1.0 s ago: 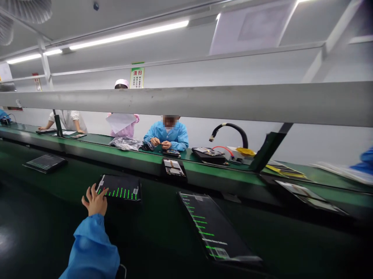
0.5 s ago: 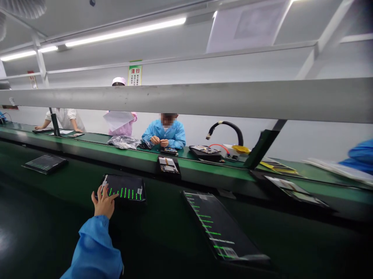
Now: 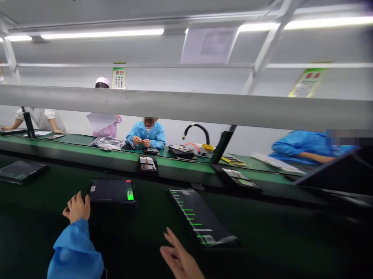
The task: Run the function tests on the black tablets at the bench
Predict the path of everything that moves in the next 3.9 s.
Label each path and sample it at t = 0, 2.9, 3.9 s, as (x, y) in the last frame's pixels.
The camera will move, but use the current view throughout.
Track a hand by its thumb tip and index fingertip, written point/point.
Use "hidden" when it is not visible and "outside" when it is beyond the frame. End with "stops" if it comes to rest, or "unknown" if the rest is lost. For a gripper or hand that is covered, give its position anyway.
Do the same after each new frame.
black tablet with QR sticker: (112, 191) outside outside
right hand: (163, 250)/(165, 228) (163, 275)/(161, 273) (158, 244)/(154, 237)

